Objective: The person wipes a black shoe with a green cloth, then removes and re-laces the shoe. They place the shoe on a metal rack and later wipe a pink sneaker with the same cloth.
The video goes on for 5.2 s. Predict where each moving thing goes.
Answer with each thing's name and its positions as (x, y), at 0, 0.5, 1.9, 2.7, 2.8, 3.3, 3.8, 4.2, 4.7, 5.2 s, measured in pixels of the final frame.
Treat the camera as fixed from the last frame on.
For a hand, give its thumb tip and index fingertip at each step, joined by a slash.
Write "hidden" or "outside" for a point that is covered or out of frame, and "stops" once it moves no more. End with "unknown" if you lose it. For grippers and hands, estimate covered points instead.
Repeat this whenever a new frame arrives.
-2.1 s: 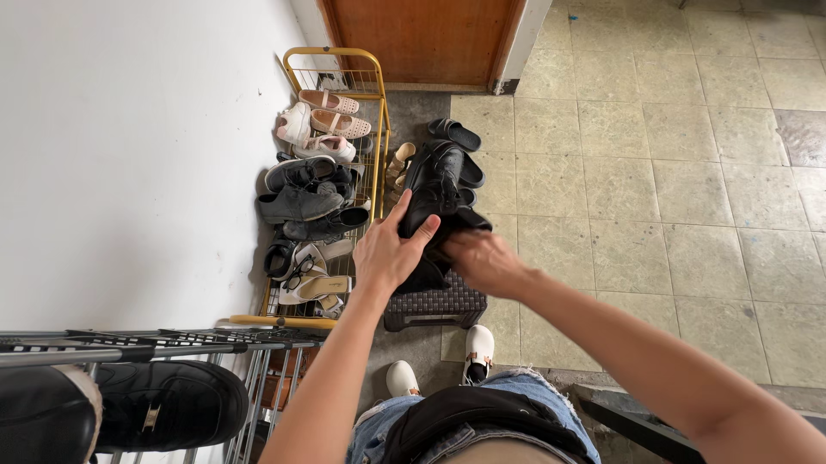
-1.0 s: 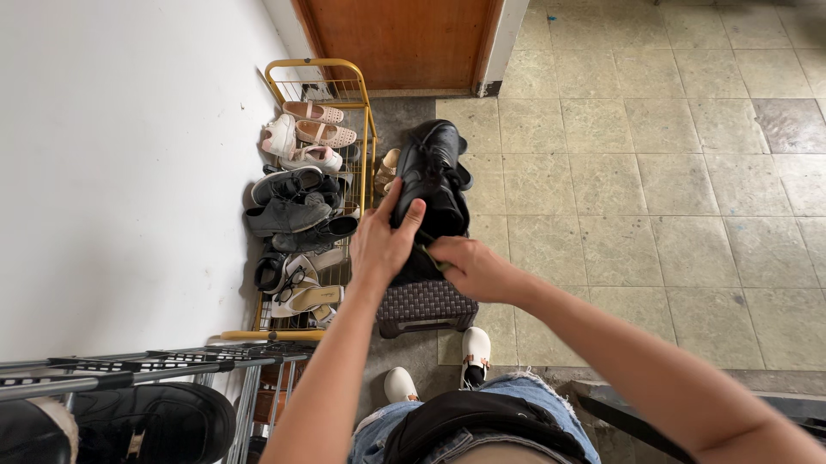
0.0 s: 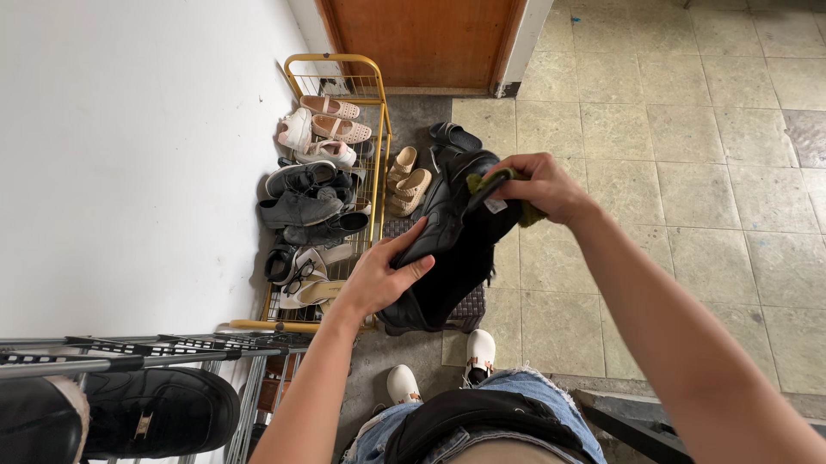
black lace-up shoe: (447, 238) (431, 269) (453, 214) (436, 202) (441, 204) (444, 234) (435, 230) (429, 232) (428, 220) (409, 214)
green cloth: (516, 196) (506, 229) (461, 285) (451, 270) (451, 262) (481, 153) (536, 255) (456, 296) (438, 297) (471, 269)
left hand: (432, 261)/(422, 221) (429, 246)/(409, 242) (442, 223)/(418, 202) (430, 210)/(399, 195) (431, 213)/(404, 201) (438, 228)/(419, 212) (417, 227)/(404, 212) (411, 225)/(398, 214) (431, 225)/(429, 250) (374, 215)/(400, 201)
right hand: (493, 194)/(488, 184) (513, 193)/(509, 196) (436, 254)/(423, 253) (433, 251)/(427, 251) (439, 234)/(430, 233) (485, 208)/(474, 188) (506, 230)/(518, 218) (446, 263)/(450, 226) (441, 265)/(454, 228) (457, 257)/(480, 230)

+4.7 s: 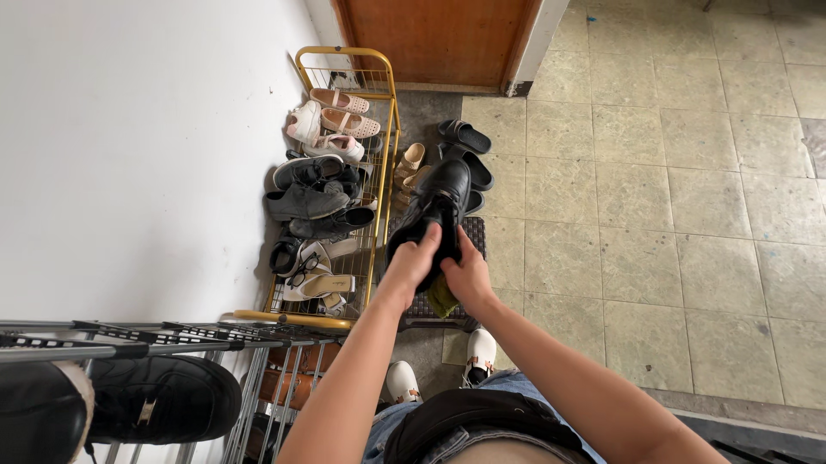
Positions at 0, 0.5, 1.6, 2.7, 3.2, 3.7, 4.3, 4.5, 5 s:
black lace-up shoe: (435, 217) (417, 210) (434, 188) (455, 174) (444, 195) (424, 213) (421, 200) (424, 197) (410, 221)
green cloth: (441, 295) (477, 268) (462, 207) (486, 190) (474, 239) (472, 134) (481, 115) (404, 194) (461, 152)
left hand: (439, 221)/(435, 247) (382, 209)/(408, 196) (413, 199)/(467, 198) (443, 199)/(478, 193) (438, 195)/(464, 198) (418, 199)/(445, 192) (383, 191)/(417, 182) (372, 194)/(404, 187) (366, 203)/(409, 197)
right hand: (446, 262)/(460, 226) (464, 255)/(488, 229) (463, 249)/(448, 227) (491, 232)/(475, 193) (490, 249)/(477, 240) (461, 172)/(455, 151) (468, 147)/(464, 113) (421, 233)/(410, 202) (437, 183)/(439, 161)

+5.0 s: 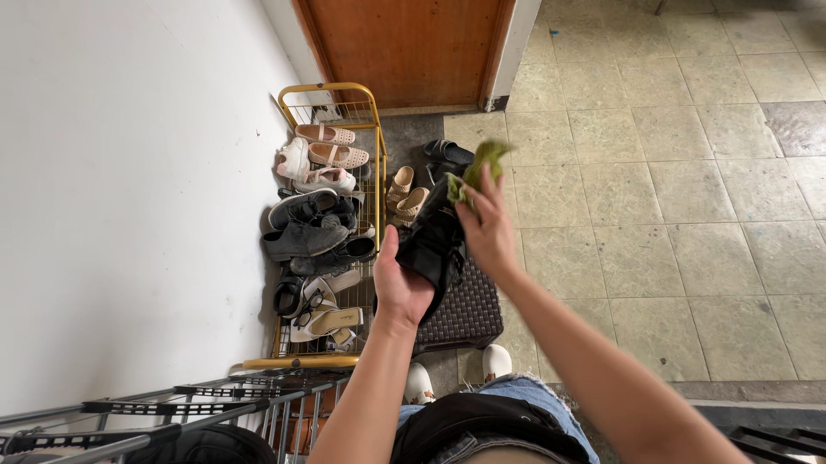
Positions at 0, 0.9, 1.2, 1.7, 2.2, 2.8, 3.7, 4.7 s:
black lace-up shoe: (436, 242) (410, 222) (404, 240) (393, 246) (393, 231) (379, 239) (406, 243) (412, 261)
green cloth: (478, 170) (435, 271) (477, 178) (408, 220) (532, 171) (425, 192) (439, 148) (450, 184)
left hand: (391, 229)/(432, 219) (326, 246)/(384, 228) (368, 230)/(420, 218) (377, 230)/(423, 217) (408, 233)/(405, 227) (407, 236)/(412, 226) (359, 227)/(409, 215) (359, 229)/(415, 226)
right hand: (458, 202)/(457, 180) (450, 292)/(436, 270) (480, 209)/(497, 172) (421, 260)/(408, 233) (537, 176)/(543, 158) (436, 217)/(430, 189) (442, 167)/(444, 164) (441, 205)/(449, 178)

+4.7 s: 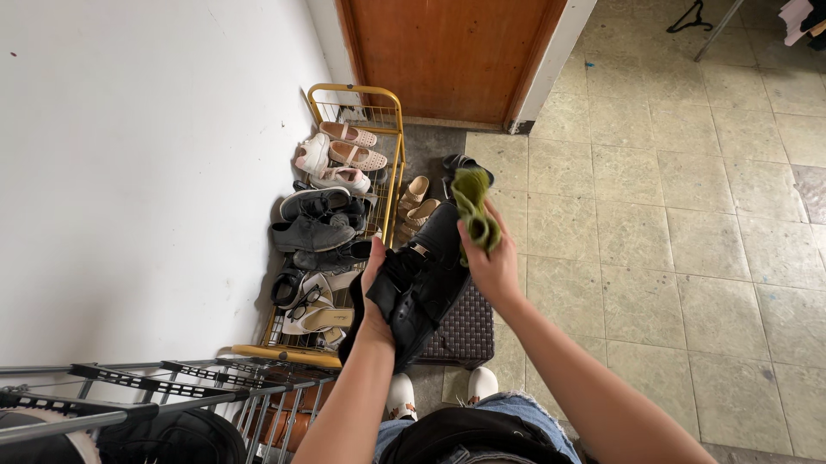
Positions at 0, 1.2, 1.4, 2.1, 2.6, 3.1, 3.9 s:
black lace-up shoe: (423, 277) (436, 268) (440, 263) (419, 227) (413, 231) (420, 237) (434, 243)
green cloth: (474, 206) (491, 215) (493, 224) (498, 169) (452, 289) (451, 220) (453, 249)
left hand: (374, 237)/(432, 242) (381, 231)/(448, 232) (387, 230)/(449, 224) (354, 207)/(421, 191) (342, 206)/(409, 188) (361, 208)/(425, 192) (405, 203)/(447, 194)
right hand: (462, 226)/(474, 200) (478, 253)/(488, 220) (478, 260)/(491, 231) (498, 178)/(493, 167) (448, 327)/(450, 302) (437, 257)/(444, 218) (442, 283)/(443, 245)

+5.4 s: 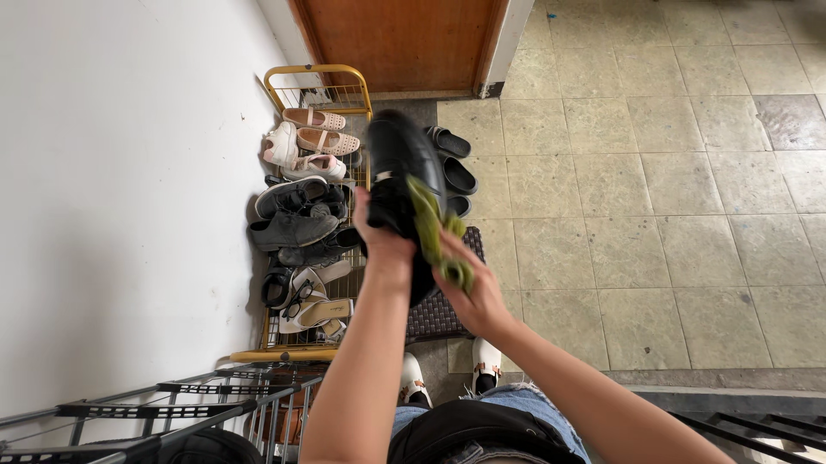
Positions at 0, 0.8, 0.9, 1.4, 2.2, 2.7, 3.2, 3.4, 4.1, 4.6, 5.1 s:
black lace-up shoe: (404, 196) (405, 204) (409, 206) (387, 241) (394, 238) (402, 240) (415, 252) (420, 258) (427, 282) (387, 267) (433, 252)
green cloth: (436, 235) (464, 260) (461, 263) (423, 232) (452, 273) (426, 202) (434, 190) (482, 167) (455, 234) (483, 246) (474, 241)
left hand: (349, 179)/(395, 158) (472, 239)/(443, 240) (469, 242)/(441, 242) (399, 216)/(420, 238) (340, 197)/(367, 214) (405, 215)/(400, 221) (413, 221)/(398, 224) (392, 216)/(394, 224) (435, 254)/(418, 249) (415, 309)/(409, 285) (444, 306)/(451, 288)
right hand: (437, 271)/(435, 233) (454, 231)/(460, 243) (449, 229)/(451, 239) (420, 240)/(428, 223) (463, 277)/(454, 266) (425, 254)/(418, 218) (429, 172)/(432, 179) (482, 160)/(489, 146) (447, 222)/(461, 216) (472, 245)/(493, 243) (470, 262)/(478, 253)

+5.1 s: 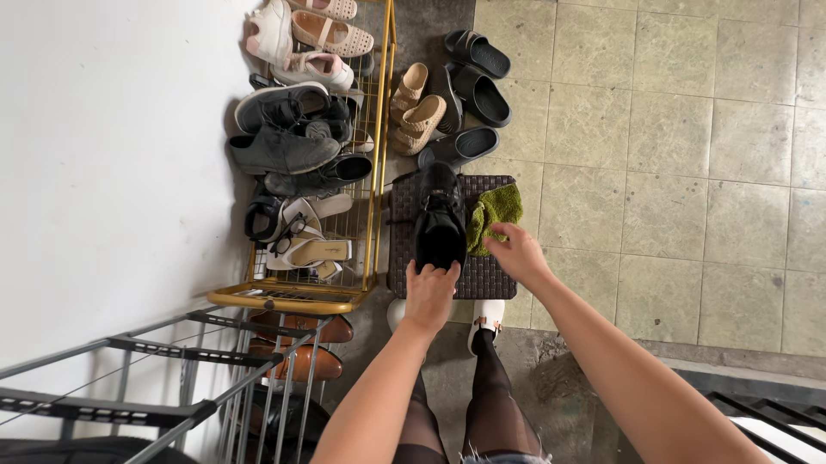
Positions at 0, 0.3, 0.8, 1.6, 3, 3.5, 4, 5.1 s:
black lace-up shoe: (440, 219) (440, 217) (442, 235) (431, 234) (441, 229) (441, 237) (434, 229) (432, 228)
left hand: (444, 287)/(455, 265) (457, 275)/(453, 273) (419, 225)/(422, 231) (404, 245)/(402, 242) (357, 223)/(325, 221) (417, 228)/(420, 233) (402, 226)/(393, 213) (428, 224)/(421, 225)
right hand: (484, 239)/(495, 224) (467, 243)/(470, 225) (455, 255)/(446, 235) (457, 231)/(459, 222) (536, 215)/(541, 207) (468, 217)/(461, 224) (467, 221)/(467, 210) (452, 221)/(450, 214)

